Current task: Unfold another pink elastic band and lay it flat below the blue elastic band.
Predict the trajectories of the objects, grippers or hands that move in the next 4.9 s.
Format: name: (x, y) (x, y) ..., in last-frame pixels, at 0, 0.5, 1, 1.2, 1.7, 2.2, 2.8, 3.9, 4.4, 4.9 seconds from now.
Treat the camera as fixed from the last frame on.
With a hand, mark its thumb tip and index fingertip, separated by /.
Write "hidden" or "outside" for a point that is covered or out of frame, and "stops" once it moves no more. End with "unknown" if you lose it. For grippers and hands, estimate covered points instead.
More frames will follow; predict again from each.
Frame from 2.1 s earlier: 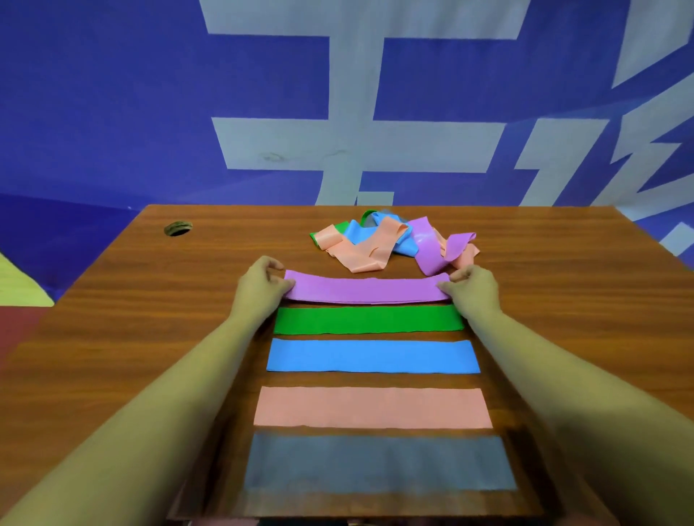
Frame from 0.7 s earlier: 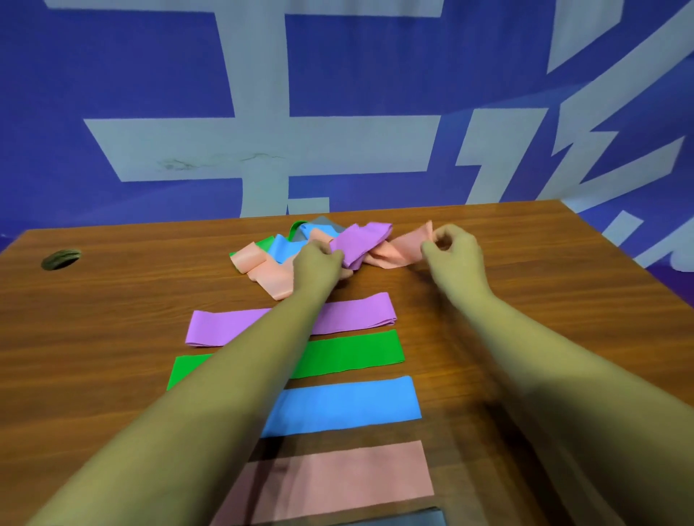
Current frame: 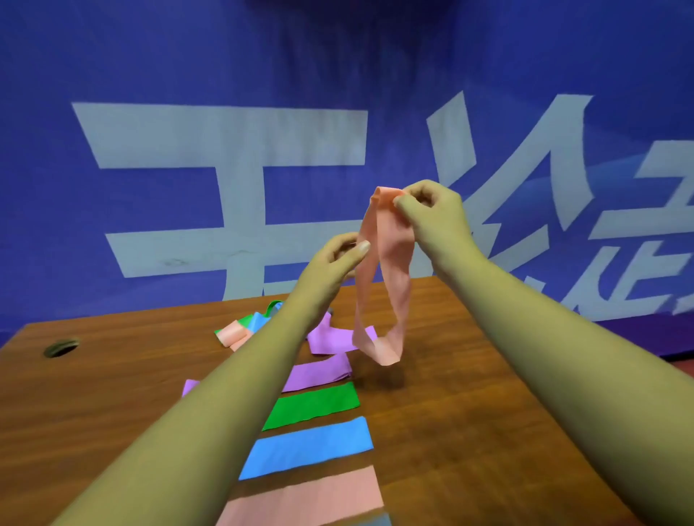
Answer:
pink elastic band: (388, 273) (395, 323) (362, 337) (352, 337) (369, 325) (369, 353) (350, 359) (352, 372) (320, 388) (275, 453)
left hand: (371, 244)/(371, 243) (375, 284)/(364, 269) (340, 240)/(347, 240) (325, 221)/(331, 219) (365, 368)/(370, 364) (347, 278)/(355, 285) (351, 292)/(339, 306) (350, 308)/(353, 310) (299, 484)/(301, 477) (146, 488)/(149, 489)
right hand: (398, 197)/(397, 207) (396, 210)/(393, 215) (361, 242)/(363, 244) (346, 291)/(347, 292) (366, 235)/(369, 234) (399, 291)/(396, 324) (367, 284)/(359, 263) (347, 285)/(349, 293) (382, 266)/(377, 272) (377, 403)/(378, 400)

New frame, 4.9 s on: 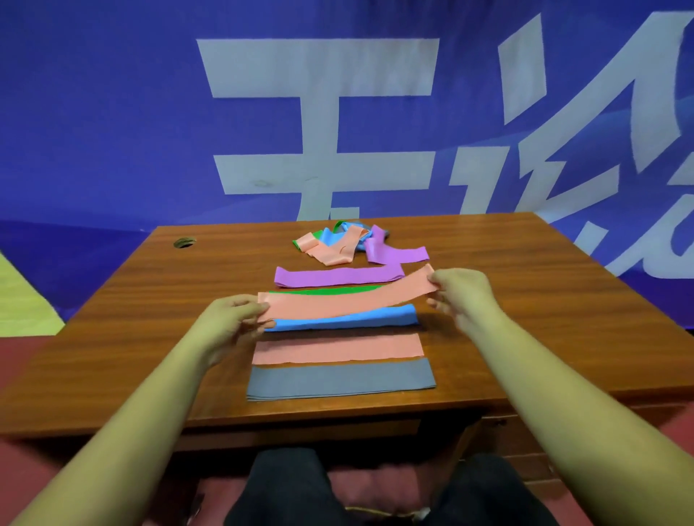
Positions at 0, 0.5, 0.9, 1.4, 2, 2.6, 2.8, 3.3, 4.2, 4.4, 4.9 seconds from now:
pink elastic band: (349, 304) (339, 347) stops
pink elastic band: (332, 249) (332, 249) (332, 249) (332, 249) (333, 230) (331, 177) (345, 195) (376, 212) (340, 242) (360, 227) (348, 248)
left hand: (267, 308)/(270, 308) (261, 347)/(259, 342) (259, 348)/(254, 337) (301, 267)/(304, 266) (328, 253)/(329, 251) (318, 183)/(330, 175) (325, 180)/(330, 177) (381, 257)/(387, 246) (344, 178)/(347, 175) (346, 195)/(329, 186) (357, 252)/(362, 252)
right hand: (428, 278)/(429, 275) (417, 335)/(415, 342) (415, 337)/(420, 330) (369, 267)/(370, 264) (347, 254)/(343, 255) (356, 145)/(351, 143) (368, 137)/(362, 136) (380, 144)/(376, 146) (356, 168)/(351, 170) (348, 158)/(343, 165) (378, 159)/(375, 160)

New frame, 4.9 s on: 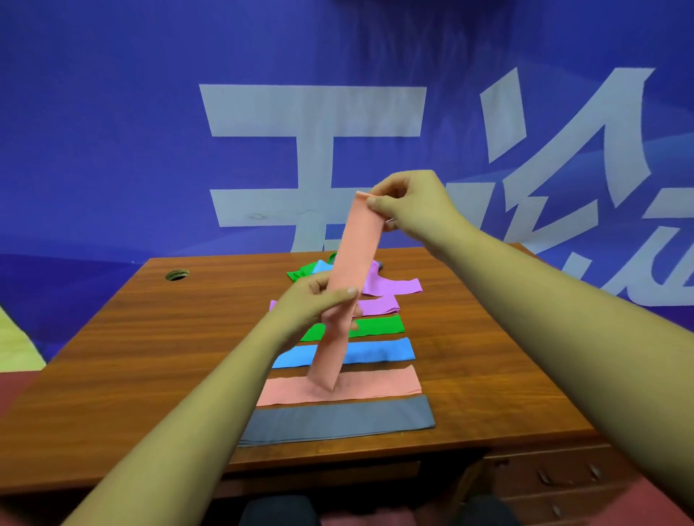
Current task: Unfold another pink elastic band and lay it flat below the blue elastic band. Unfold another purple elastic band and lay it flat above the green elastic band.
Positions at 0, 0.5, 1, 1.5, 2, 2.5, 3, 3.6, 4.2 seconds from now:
pink elastic band: (346, 287) (360, 316) (337, 360) (334, 384) stops
purple elastic band: (387, 285) (387, 285) (387, 285) (387, 285) (387, 285) (387, 285) (385, 284) (369, 201) (341, 238)
left hand: (354, 290)/(359, 290) (304, 356)/(307, 355) (257, 371)/(255, 362) (250, 386)/(252, 367) (250, 372)/(247, 358) (350, 283)/(349, 284) (363, 286)/(362, 277) (359, 216)/(350, 209) (341, 267)/(350, 243)
right hand: (374, 201)/(371, 202) (429, 261)/(430, 261) (423, 347)/(421, 350) (418, 369)/(417, 368) (415, 357)/(415, 357) (416, 295)/(419, 294) (418, 281)/(419, 283) (405, 150)/(403, 148) (383, 152)/(377, 152)

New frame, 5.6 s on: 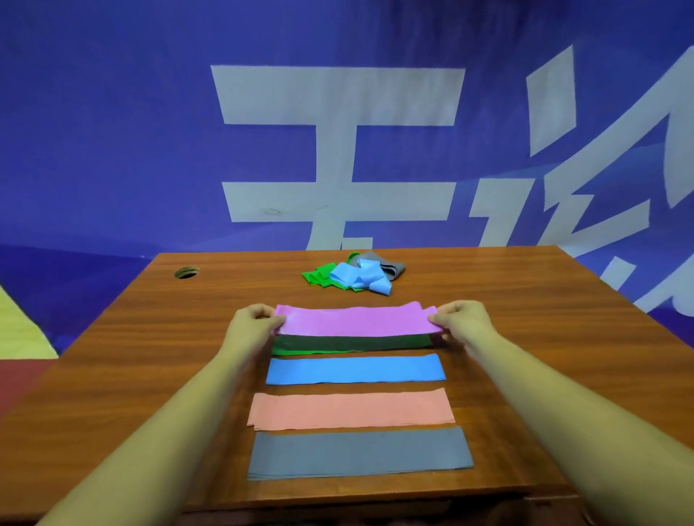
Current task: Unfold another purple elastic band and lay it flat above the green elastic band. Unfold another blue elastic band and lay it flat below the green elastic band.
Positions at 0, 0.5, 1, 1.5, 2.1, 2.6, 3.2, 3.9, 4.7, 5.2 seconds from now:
blue elastic band: (362, 275) (362, 275) (362, 275) (362, 275) (376, 258) (377, 240) (394, 259) (356, 267) (367, 258) (365, 301)
left hand: (284, 317)/(281, 324) (290, 312)/(281, 309) (290, 314)/(292, 300) (332, 282)/(333, 277) (356, 255)/(364, 256) (320, 247)/(329, 251) (388, 229)/(392, 221) (354, 175)/(356, 165) (368, 289)/(374, 284) (297, 340)/(302, 335)
right hand: (429, 320)/(436, 318) (410, 306)/(415, 305) (414, 309)/(410, 307) (389, 287)/(389, 271) (396, 262)/(395, 263) (415, 197)/(413, 199) (390, 171)/(394, 171) (369, 181)/(371, 178) (397, 164)/(392, 174) (460, 252)/(459, 259)

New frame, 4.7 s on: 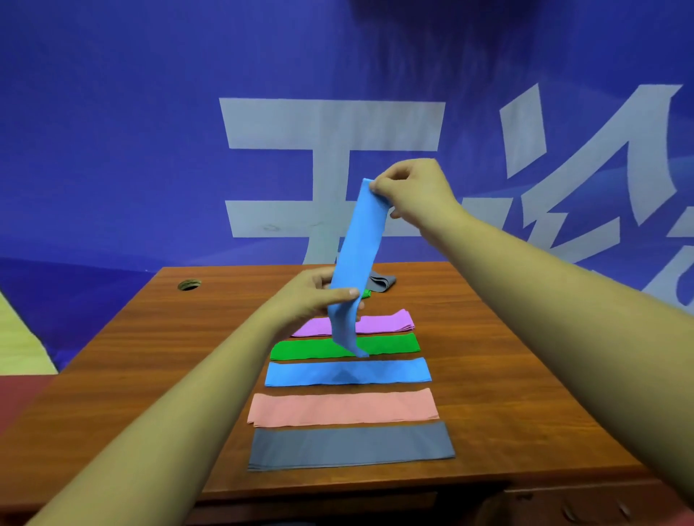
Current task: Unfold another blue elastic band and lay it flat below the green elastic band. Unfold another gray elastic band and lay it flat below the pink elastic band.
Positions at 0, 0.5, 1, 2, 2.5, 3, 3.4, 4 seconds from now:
blue elastic band: (356, 266) (356, 305) (346, 363) (348, 371) stops
gray elastic band: (381, 282) (381, 282) (381, 282) (381, 282) (381, 282) (363, 271) (378, 236) (400, 257)
left hand: (357, 293)/(363, 289) (295, 341)/(299, 337) (268, 362)/(271, 366) (270, 351)/(268, 351) (324, 292)/(327, 289) (343, 296)/(341, 292) (351, 242)/(346, 239) (345, 236)/(358, 241)
right hand: (380, 186)/(377, 195) (438, 262)/(437, 267) (426, 355)/(427, 361) (418, 339)/(416, 336) (373, 295)/(373, 290) (390, 277)/(389, 280) (379, 218)/(375, 220) (396, 218)/(395, 219)

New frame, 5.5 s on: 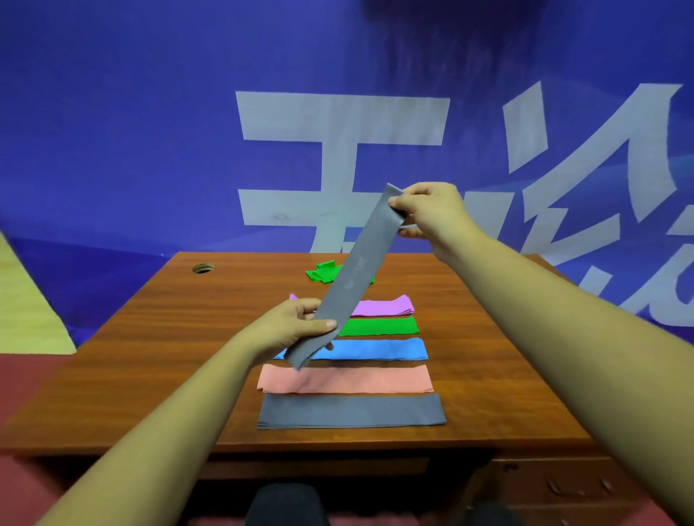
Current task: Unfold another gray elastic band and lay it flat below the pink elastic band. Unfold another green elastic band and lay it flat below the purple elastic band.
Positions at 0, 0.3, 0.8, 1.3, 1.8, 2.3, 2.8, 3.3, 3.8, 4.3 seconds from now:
gray elastic band: (354, 277) (356, 310) (347, 396) (350, 407) stops
green elastic band: (324, 273) (324, 273) (324, 273) (324, 273) (324, 273) (324, 273) (324, 273) (347, 274) (347, 233) (359, 228)
left hand: (335, 325)/(340, 320) (289, 341)/(291, 335) (270, 390)/(272, 369) (275, 404)/(274, 383) (280, 421)/(281, 397) (272, 399)/(278, 387) (307, 290)/(309, 290) (345, 282)/(345, 271) (342, 224)/(346, 226) (350, 223)/(355, 216)
right hand: (394, 202)/(397, 203) (429, 272)/(430, 274) (430, 385)/(431, 395) (430, 404)/(428, 384) (420, 432)/(417, 400) (431, 393)/(430, 379) (380, 292)/(382, 288) (367, 283)/(365, 280) (366, 218)/(364, 218) (387, 189)/(384, 187)

